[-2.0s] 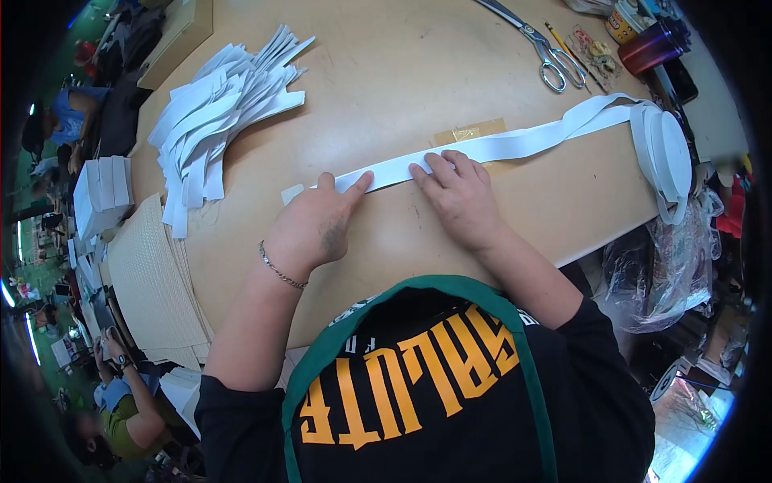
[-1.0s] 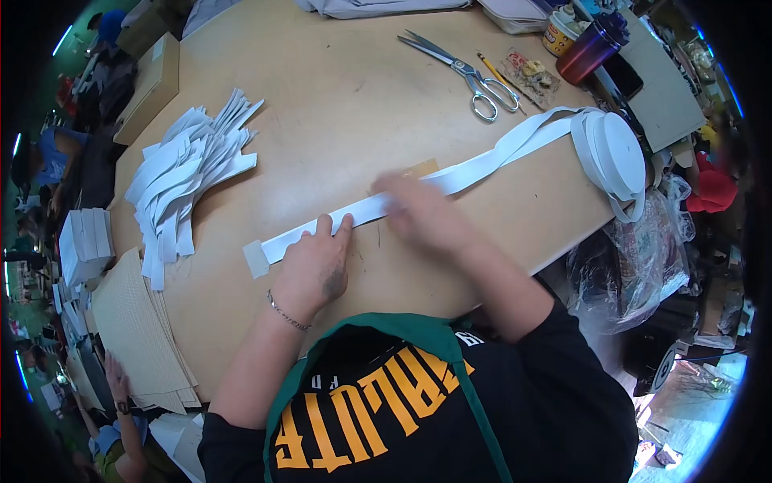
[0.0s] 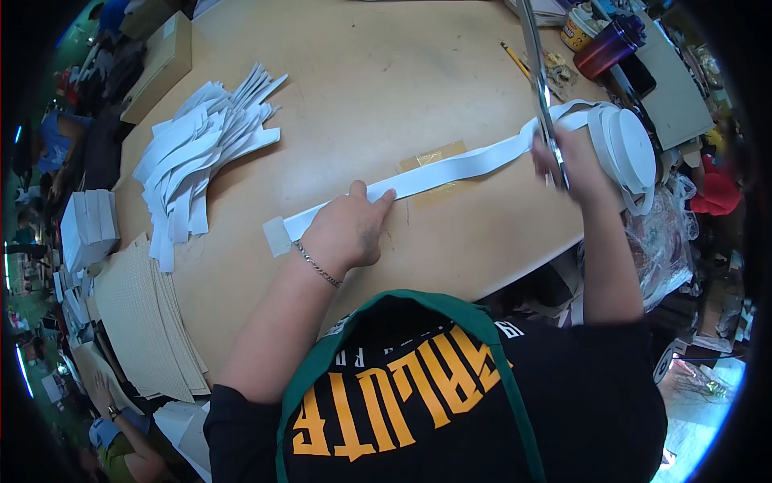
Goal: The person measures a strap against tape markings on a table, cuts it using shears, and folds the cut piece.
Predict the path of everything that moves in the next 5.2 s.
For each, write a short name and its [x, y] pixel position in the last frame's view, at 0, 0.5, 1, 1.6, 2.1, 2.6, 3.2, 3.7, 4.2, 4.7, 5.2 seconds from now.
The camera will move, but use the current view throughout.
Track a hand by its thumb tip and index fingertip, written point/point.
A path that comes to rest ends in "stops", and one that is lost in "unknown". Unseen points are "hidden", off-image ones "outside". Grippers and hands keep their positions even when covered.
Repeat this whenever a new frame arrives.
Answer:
metal shears: [542, 97] [472, 285] [455, 255] [450, 246] [454, 247] [504, 76] [488, 62] stops
long white strap with roll: [464, 165] [472, 162] [473, 163] [465, 167] [512, 150] [512, 150] [543, 120] [529, 130] [529, 130] [529, 130] [542, 117]
short white strap piece: hidden hidden hidden hidden [347, 203] [366, 198] [369, 196] [368, 196] [350, 203] [283, 231] hidden
left hand: [363, 239]/[384, 197] [363, 238]/[384, 194] [361, 234]/[384, 194] [359, 234]/[382, 194] [357, 236]/[383, 196] [358, 243]/[386, 195] [359, 244]/[387, 194] [359, 245]/[389, 194] [366, 241]/[379, 198] [257, 261]/[256, 261] [412, 169]/[413, 111]
right hand: [522, 143]/[534, 151] [478, 324]/[487, 336] [457, 288]/[468, 308] [446, 283]/[463, 307] [452, 289]/[462, 304] [506, 102]/[527, 103] [477, 109]/[470, 78] [435, 212]/[430, 187] [416, 191]/[411, 176] [369, 244]/[350, 213] [465, 146]/[469, 143]

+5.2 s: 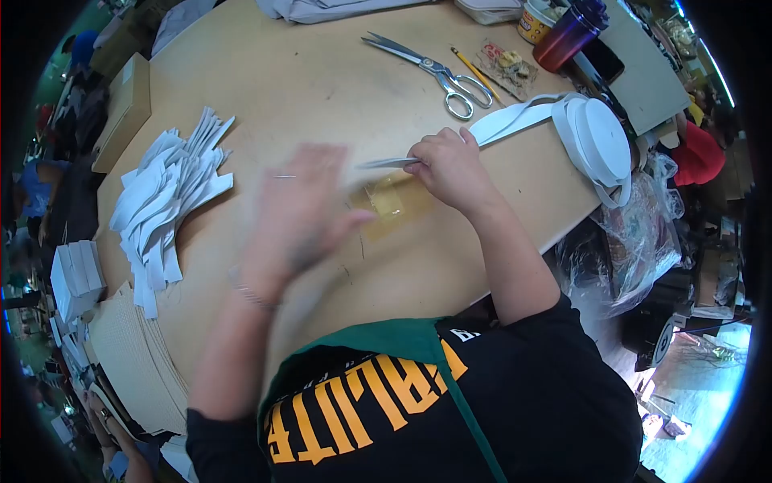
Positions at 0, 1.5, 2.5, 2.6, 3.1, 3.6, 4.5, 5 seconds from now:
long white strap with roll: [495, 126] [458, 203] [401, 231] [399, 232] [403, 226] [403, 223] [420, 198] [412, 200]
left hand: [351, 210]/[343, 151] [309, 317]/[306, 316] [278, 280]/[284, 268] [279, 280]/[286, 268] [283, 274]/[289, 268] [247, 284]/[256, 279] [243, 299]/[250, 291] [219, 328]/[225, 322]
right hand: [414, 169]/[418, 165] [586, 165]/[593, 136] [299, 265]/[313, 257] [297, 269]/[309, 259] [305, 264]/[314, 258] [430, 205]/[443, 196] [570, 127]/[597, 114] [586, 162]/[596, 132]

